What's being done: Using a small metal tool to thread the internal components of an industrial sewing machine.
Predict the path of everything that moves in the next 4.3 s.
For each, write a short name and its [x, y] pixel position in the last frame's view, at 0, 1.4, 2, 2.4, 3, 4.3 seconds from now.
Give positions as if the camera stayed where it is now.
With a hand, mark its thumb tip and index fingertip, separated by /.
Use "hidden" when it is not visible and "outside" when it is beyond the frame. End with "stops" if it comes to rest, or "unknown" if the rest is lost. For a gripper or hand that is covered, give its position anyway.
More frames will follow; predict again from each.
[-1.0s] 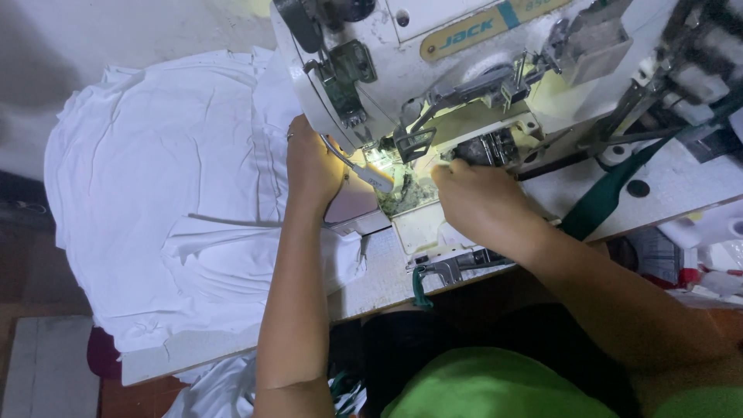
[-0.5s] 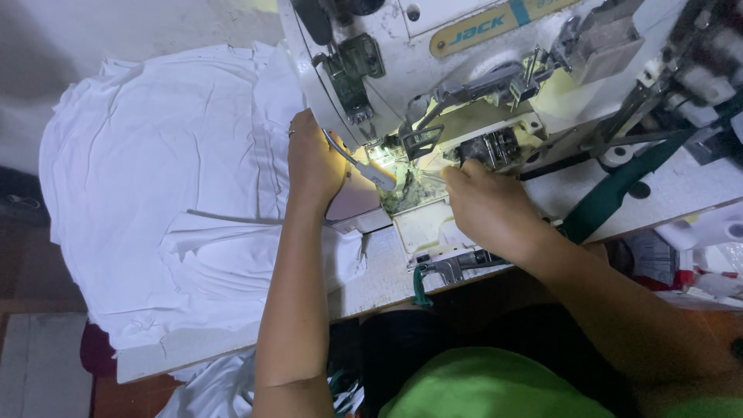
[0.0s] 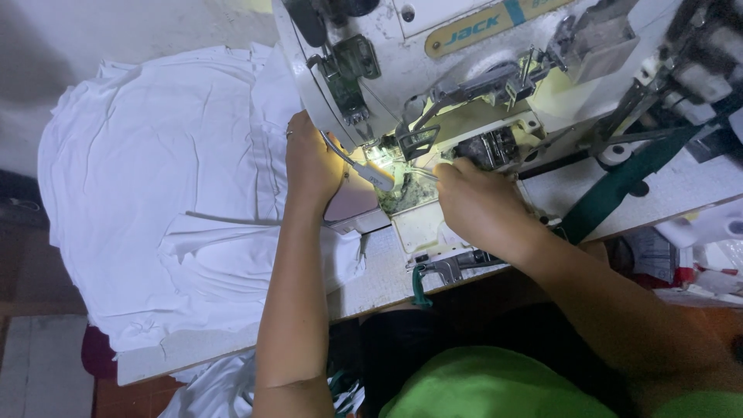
thin metal tweezers: [424, 172] [433, 184] [428, 178] [448, 184] [441, 164] [414, 161]
right hand: [445, 187]/[452, 194] [458, 194]/[461, 201] [466, 201]/[464, 206] [475, 201]/[470, 202] [457, 191]/[450, 193] [448, 177]/[445, 186]

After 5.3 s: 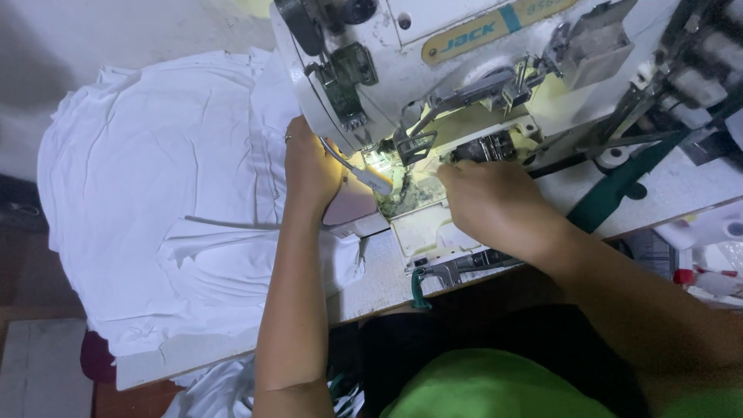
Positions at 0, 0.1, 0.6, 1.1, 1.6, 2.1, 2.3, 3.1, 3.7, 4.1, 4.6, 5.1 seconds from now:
thin metal tweezers: [430, 172] [420, 169] [405, 175] [424, 171] [433, 171] [426, 179] [431, 186] [409, 176] [418, 191] [416, 179] [418, 176] [426, 197]
left hand: [328, 145]/[326, 126] [327, 144]/[328, 126] [327, 144]/[329, 128] [327, 145]/[327, 131] [331, 142]/[325, 130] [332, 143]/[327, 129] [331, 144]/[326, 128] [318, 149]/[324, 143] [320, 153]/[331, 140] [318, 143]/[325, 145] [320, 140]/[327, 138] [320, 141]/[330, 140]
right hand: [462, 191]/[459, 199] [456, 189]/[452, 194] [431, 196]/[419, 194] [453, 192]/[445, 188] [450, 191]/[447, 185] [456, 198]/[450, 199] [454, 198]/[452, 201] [452, 208]/[421, 181] [472, 220]/[435, 197] [466, 206]/[437, 192] [460, 204]/[442, 197] [470, 212]/[460, 221]

